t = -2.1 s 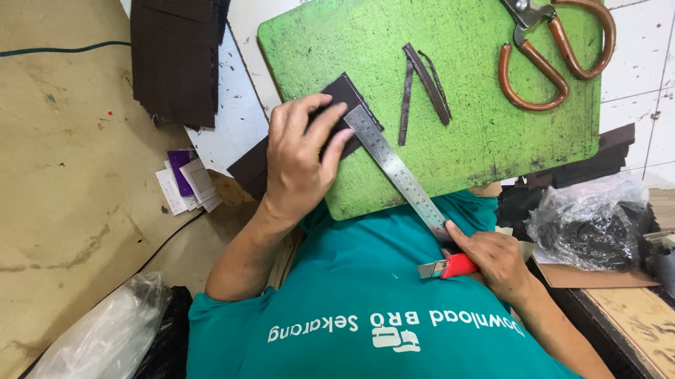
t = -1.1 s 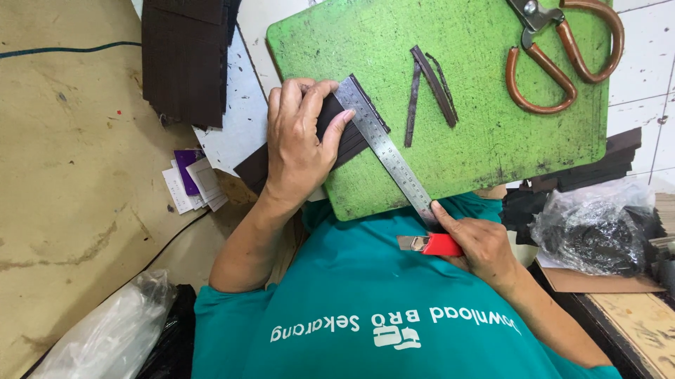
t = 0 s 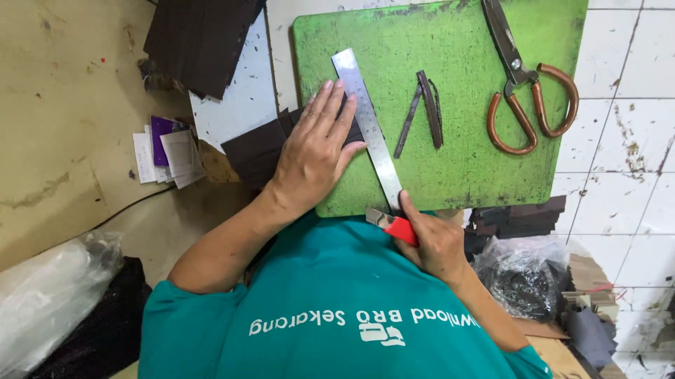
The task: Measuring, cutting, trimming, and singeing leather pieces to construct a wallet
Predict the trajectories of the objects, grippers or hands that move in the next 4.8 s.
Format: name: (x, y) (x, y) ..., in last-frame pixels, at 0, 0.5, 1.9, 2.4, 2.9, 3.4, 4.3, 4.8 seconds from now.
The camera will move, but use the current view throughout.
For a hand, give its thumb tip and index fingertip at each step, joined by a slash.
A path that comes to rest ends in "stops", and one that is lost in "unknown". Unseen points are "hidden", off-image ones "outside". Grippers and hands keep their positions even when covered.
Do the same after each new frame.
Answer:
steel ruler: (372, 135) (371, 138) (371, 136) (381, 154) (379, 157) (377, 155) (378, 160) (375, 149)
red utility knife: (399, 228) (400, 230) (393, 227) (452, 201) (391, 119) (383, 120) (384, 112) (404, 182)
left hand: (366, 144)/(356, 100) (368, 146)/(360, 101) (381, 153)/(360, 96) stops
right hand: (398, 227)/(404, 197) (398, 227)/(400, 195) (393, 230)/(403, 195) (433, 209)/(460, 169) (394, 166)/(405, 120) (407, 175)/(390, 122) (387, 165)/(395, 109) (426, 235)/(413, 190)

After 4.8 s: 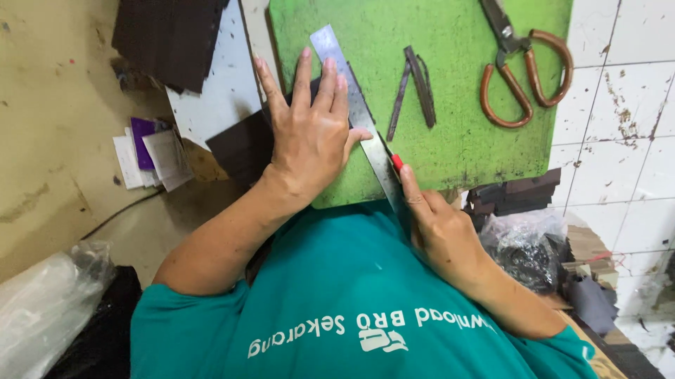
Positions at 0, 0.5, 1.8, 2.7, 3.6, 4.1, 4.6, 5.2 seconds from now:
dark brown leather wallet: (269, 128) (269, 131) (300, 124) stops
steel ruler: (366, 132) (370, 147) (400, 191) (402, 181) (398, 174) (397, 175) (394, 170) (393, 169)
red utility knife: (398, 164) (372, 90) (451, 255) (449, 247) (445, 244) stops
left hand: (374, 135)/(344, 75) (367, 137)/(342, 84) (332, 144)/(303, 87) (334, 140)/(305, 86) stops
right hand: (424, 217)/(408, 171) (392, 134)/(376, 80) (439, 261)/(442, 236) (440, 251)/(443, 225) (431, 251)/(442, 223) (431, 251)/(442, 223) (430, 250)/(440, 221) (434, 254)/(444, 222)

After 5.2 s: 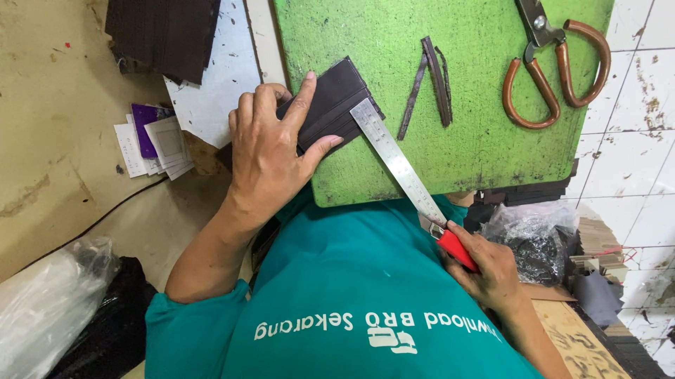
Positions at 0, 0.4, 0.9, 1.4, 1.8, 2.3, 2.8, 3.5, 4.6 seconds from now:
dark brown leather wallet: (308, 117) (308, 117) (305, 122) (302, 153) (357, 151) (368, 163) (371, 171) (376, 165) (375, 179)
steel ruler: (403, 168) (403, 169) (441, 118) (471, 23) stops
red utility knife: (452, 245) (451, 245) (473, 215) (468, 126) stops
large scissors with brown handles: (545, 41) (545, 41) (545, 41) (545, 41) (561, 55) (470, 195) (469, 192) (465, 179) (465, 181)
left hand: (340, 139)/(312, 75) (340, 139)/(312, 75) (337, 140)/(303, 68) (313, 132)/(316, 115) (360, 138)/(364, 115) (367, 142)/(371, 130) (369, 148)/(373, 137) (377, 142)/(382, 136) (377, 158)/(389, 149)
right hand: (442, 256)/(453, 225) (442, 256)/(452, 225) (460, 220)/(480, 195) (493, 133)/(524, 96) (554, 92)/(575, 38) (472, 246)/(445, 209) (463, 233)/(440, 190) (461, 223)/(438, 182) (455, 216)/(432, 187)

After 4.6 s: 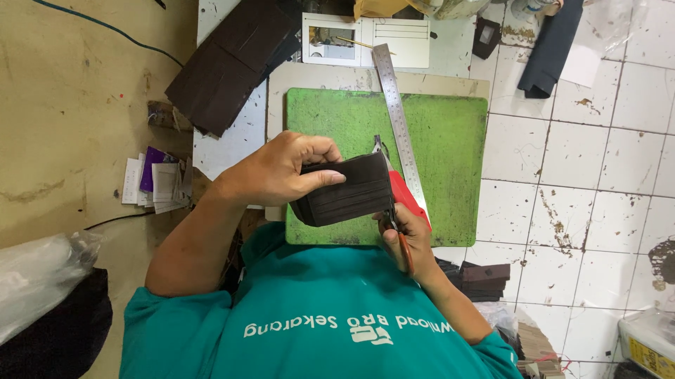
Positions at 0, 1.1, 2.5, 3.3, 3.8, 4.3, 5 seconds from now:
dark brown leather wallet: (334, 192) (339, 177) (322, 170) (319, 169) (318, 168) (316, 166) (309, 156)
large scissors with brown handles: (394, 219) (416, 182) (399, 193) (401, 194) (399, 194) (400, 194) (399, 202)
left hand: (337, 178)/(344, 175) (380, 290)/(362, 271) (349, 187)/(335, 157) (345, 188)/(335, 162) (345, 186)/(336, 160) (346, 188)/(334, 160) (342, 172)/(334, 150)
right hand: (384, 234)/(373, 222) (393, 189)/(396, 179) (390, 207)/(379, 167) (395, 217)/(378, 198) (392, 221)/(377, 196) (393, 214)/(378, 197) (395, 230)/(378, 198)

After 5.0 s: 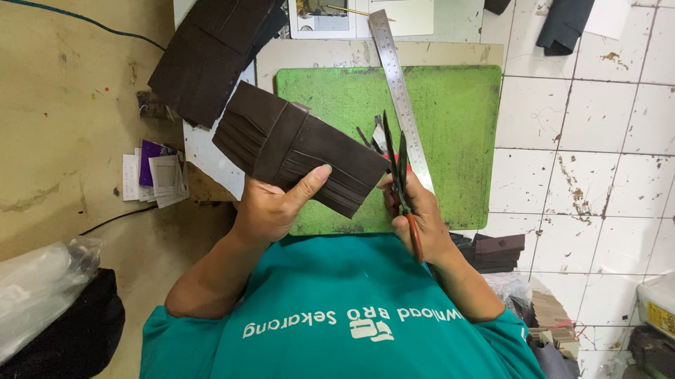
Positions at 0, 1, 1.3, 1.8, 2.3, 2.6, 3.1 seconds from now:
dark brown leather wallet: (298, 149) (296, 149) (295, 149) (294, 147) (293, 145) (305, 152) (311, 162)
left hand: (336, 165)/(326, 141) (325, 175)/(322, 151) (328, 171)/(324, 144) (324, 171)/(320, 142) (324, 165)/(316, 135) (343, 174)/(322, 145) (342, 181)/(329, 156)

